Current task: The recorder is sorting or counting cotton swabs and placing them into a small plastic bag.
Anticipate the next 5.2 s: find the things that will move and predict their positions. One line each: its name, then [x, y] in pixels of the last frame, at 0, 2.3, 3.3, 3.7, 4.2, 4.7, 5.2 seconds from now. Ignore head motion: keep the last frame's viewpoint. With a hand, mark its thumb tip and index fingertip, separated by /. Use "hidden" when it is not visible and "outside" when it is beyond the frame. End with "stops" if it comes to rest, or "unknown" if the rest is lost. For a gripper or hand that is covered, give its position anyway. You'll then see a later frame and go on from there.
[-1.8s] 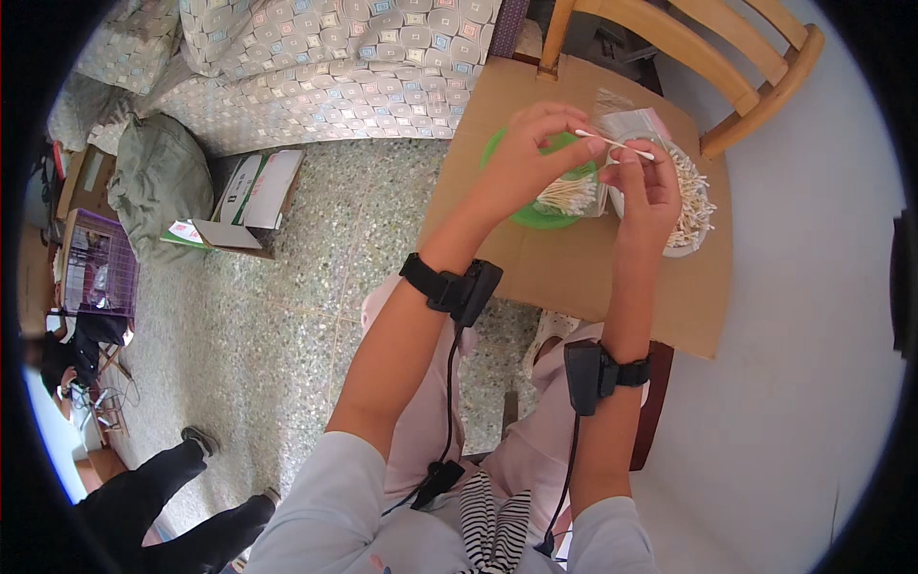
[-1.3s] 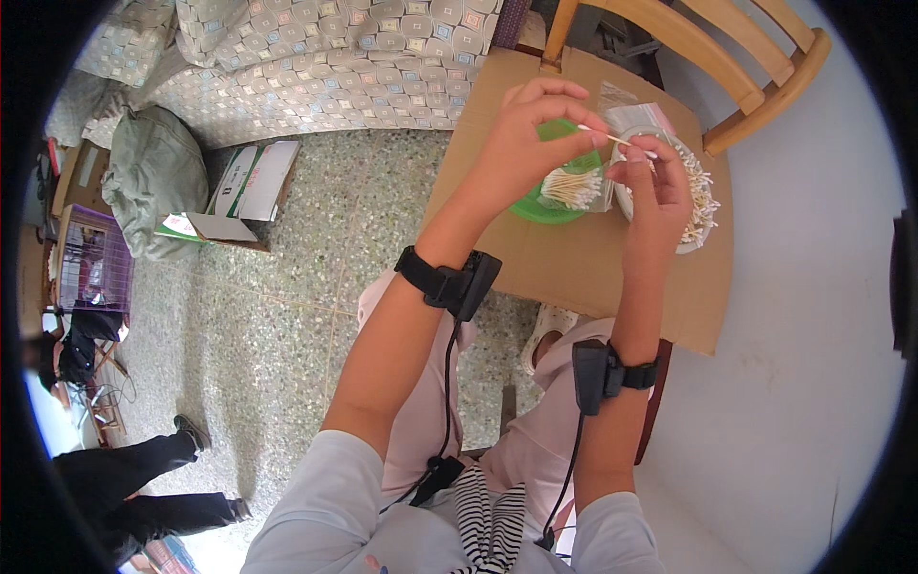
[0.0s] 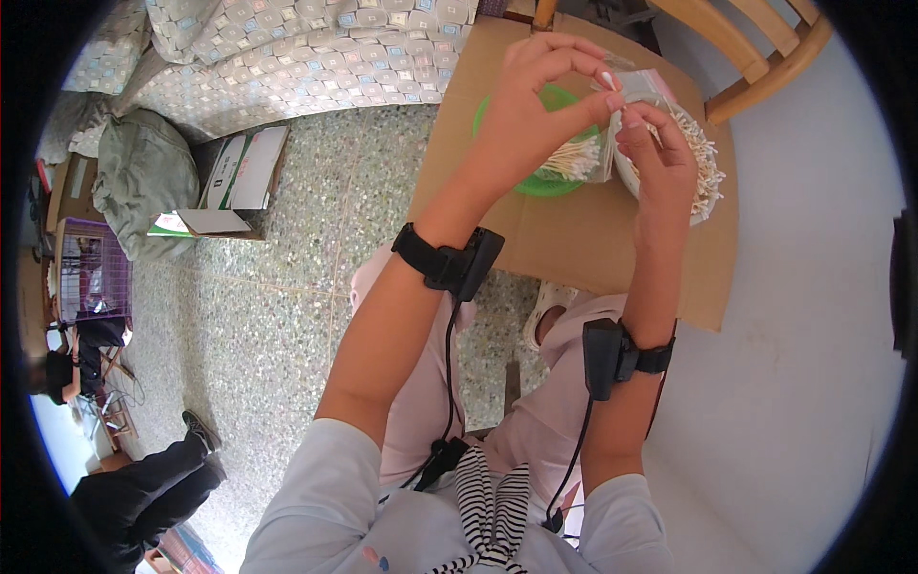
wooden cotton swab: [618, 98] [613, 125] [637, 134] [620, 124] [609, 114] [615, 119] [614, 121]
left hand: [611, 108]/[599, 87] [589, 126]/[576, 116] [603, 148]/[598, 135] [593, 130]/[586, 113] [590, 116]/[586, 101] [590, 123]/[588, 105] [585, 122]/[585, 109]
right hand: [630, 115]/[626, 107] [633, 153]/[637, 146] [638, 143]/[638, 131] [620, 135]/[621, 125] [611, 136]/[612, 128] [631, 136]/[633, 123] [629, 139]/[631, 123]

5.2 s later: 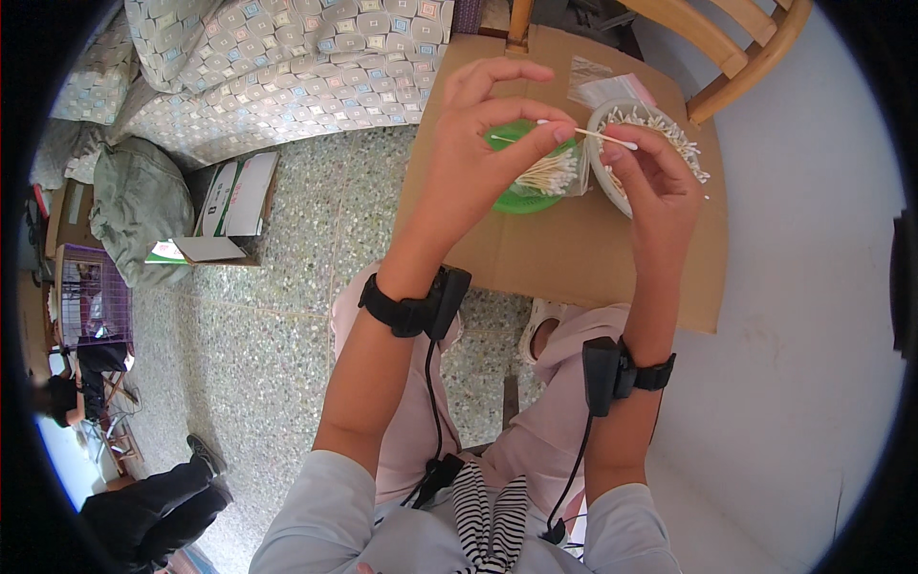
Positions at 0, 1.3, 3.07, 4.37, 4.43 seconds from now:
small clear plastic bag of cotton swabs: [555, 172] [572, 158] [563, 170] stops
wooden cotton swab: [588, 133] [612, 162] hidden hidden hidden
left hand: [558, 138]/[558, 124] [579, 180]/[572, 177] [556, 144]/[545, 137] [562, 150]/[551, 129] [566, 152]/[554, 130]
right hand: [604, 151]/[606, 134] [627, 165]/[628, 163] [615, 161]/[628, 162] [610, 151]/[614, 143] [608, 150]/[612, 142]

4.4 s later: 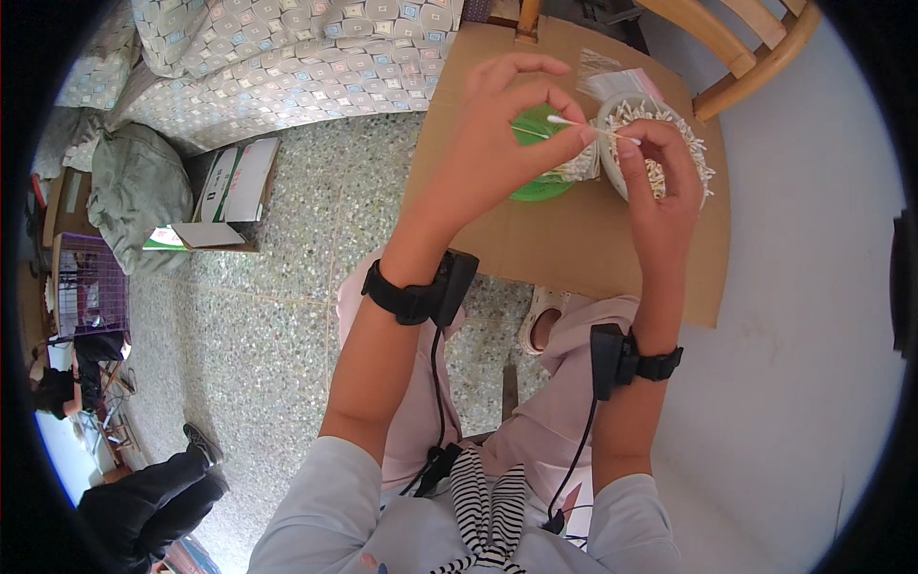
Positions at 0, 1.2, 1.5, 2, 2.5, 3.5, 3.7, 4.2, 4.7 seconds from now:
wooden cotton swab: [594, 129] [605, 117] [611, 120] [616, 118] [613, 118] [662, 167] [643, 165] [591, 143] hidden
left hand: [577, 144]/[566, 122] [568, 120]/[561, 103] [572, 125]/[567, 108] [569, 127]/[571, 104] [577, 123]/[586, 105] [591, 154]/[561, 150] [595, 173]/[569, 167] [578, 148]/[566, 150] [570, 144]/[557, 146]
right hand: [618, 144]/[623, 136] [633, 136]/[637, 121] [632, 138]/[634, 125] [638, 136]/[646, 122] [645, 141]/[653, 130] [651, 147]/[655, 151] [635, 148]/[639, 153] [582, 145]/[583, 132] [615, 152]/[603, 130]

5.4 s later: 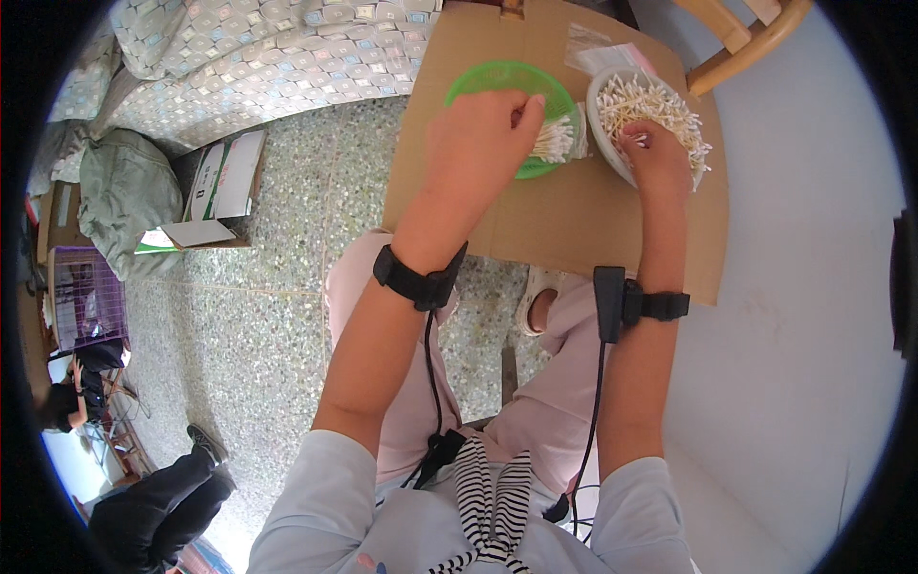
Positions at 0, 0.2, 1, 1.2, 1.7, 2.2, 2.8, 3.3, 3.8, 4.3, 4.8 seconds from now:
wooden cotton swab: hidden [660, 141] [661, 117] [604, 120] [592, 115] [601, 109] [596, 106] [603, 93] [596, 102] [598, 94] [606, 92]
left hand: [538, 102]/[521, 119] [542, 105]/[524, 119] [570, 111]/[554, 98] [588, 138]/[583, 113] [592, 148]/[589, 124] [587, 129]/[580, 114] [580, 110]/[583, 88] [560, 105]/[560, 84] [559, 94]/[561, 70] [559, 96]/[564, 79] [554, 98]/[559, 78]
right hand: [622, 140]/[628, 133] [651, 139]/[654, 129] [662, 113]/[659, 105] [603, 115]/[605, 113] [588, 120]/[589, 103] [614, 110]/[607, 98] [599, 122]/[601, 117] [640, 114]/[635, 106] [625, 119]/[616, 104] [625, 126]/[624, 107] [643, 113]/[642, 91]

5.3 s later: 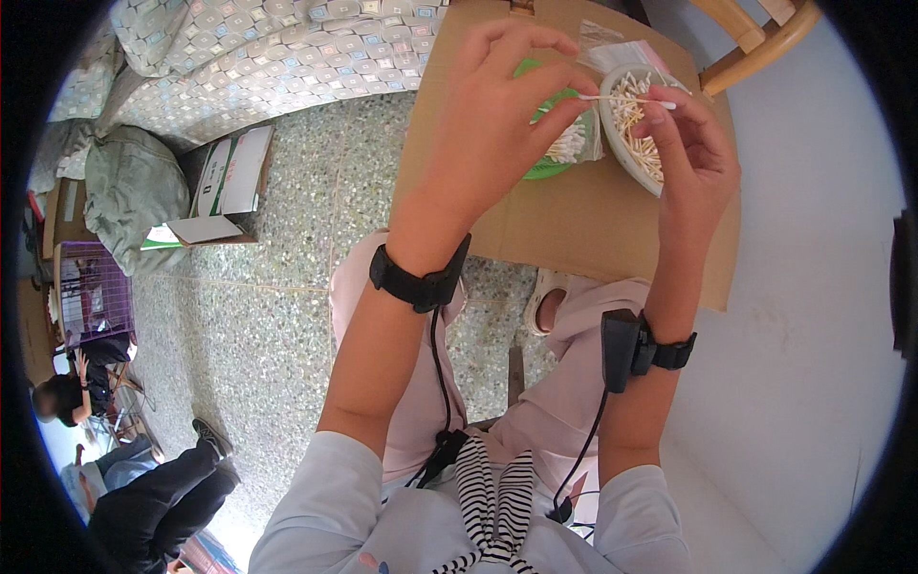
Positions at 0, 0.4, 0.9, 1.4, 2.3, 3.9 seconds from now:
small clear plastic bag of cotton swabs: [572, 141] [572, 141] [572, 141] [572, 141] [588, 129] [576, 143]
wooden cotton swab: [628, 100] [629, 106] [629, 86] [608, 96] [624, 145] hidden
left hand: [572, 110]/[584, 95] [593, 127]/[594, 110] [585, 98]/[582, 77] [600, 113]/[596, 87] [590, 145]/[571, 145] [583, 124]/[569, 128]
right hand: [644, 113]/[646, 90] [647, 107]/[640, 87] [671, 106]/[663, 91] [600, 126]/[595, 114] [647, 157]/[655, 168] [603, 150]/[586, 124]

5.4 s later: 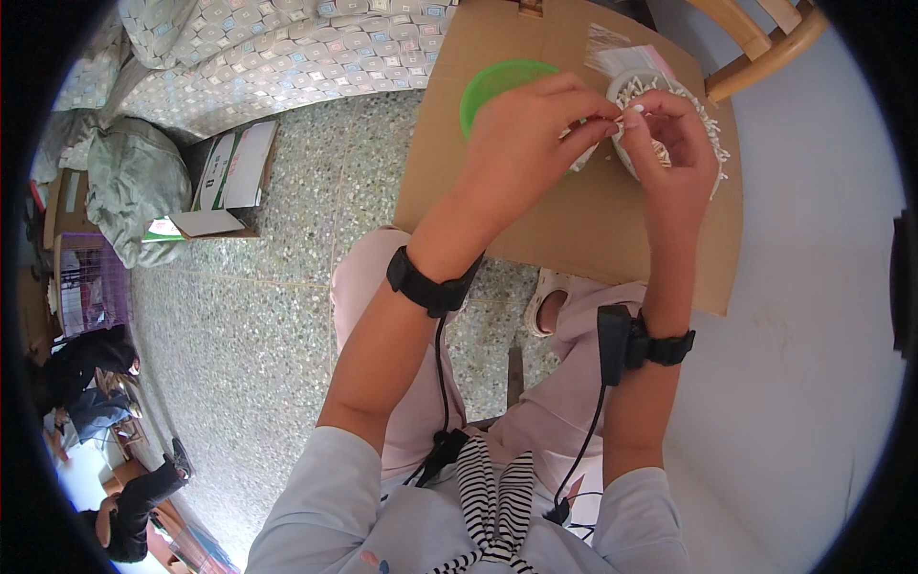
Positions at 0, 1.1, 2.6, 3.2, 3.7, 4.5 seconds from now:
wooden cotton swab: [622, 116] [616, 118] [627, 98] [641, 105] [681, 134] hidden
left hand: [603, 136]/[605, 112] [607, 116]/[602, 94] [583, 101]/[580, 81] [600, 110]/[600, 91] [588, 117]/[570, 97] [590, 136]/[574, 133]
right hand: [622, 118]/[633, 104] [598, 125]/[602, 113] [650, 118]/[653, 99] [663, 126]/[665, 106] [678, 130]/[674, 117] [592, 122]/[588, 107]

